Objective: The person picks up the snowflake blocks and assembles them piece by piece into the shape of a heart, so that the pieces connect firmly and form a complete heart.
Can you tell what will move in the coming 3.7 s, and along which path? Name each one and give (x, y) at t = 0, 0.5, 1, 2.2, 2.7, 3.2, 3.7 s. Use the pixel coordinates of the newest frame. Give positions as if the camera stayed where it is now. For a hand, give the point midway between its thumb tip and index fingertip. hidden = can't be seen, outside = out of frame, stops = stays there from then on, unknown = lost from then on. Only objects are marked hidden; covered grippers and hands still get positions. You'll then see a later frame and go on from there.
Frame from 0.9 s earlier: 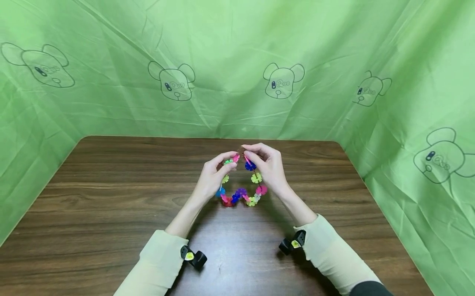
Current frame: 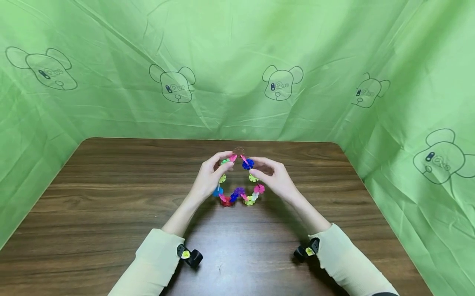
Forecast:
left hand: (232, 158) (232, 160) (229, 169) (217, 165) (216, 162) (216, 166) (213, 178)
right hand: (249, 166) (251, 174) (252, 171) (250, 174) (259, 164) (255, 167) (248, 181)

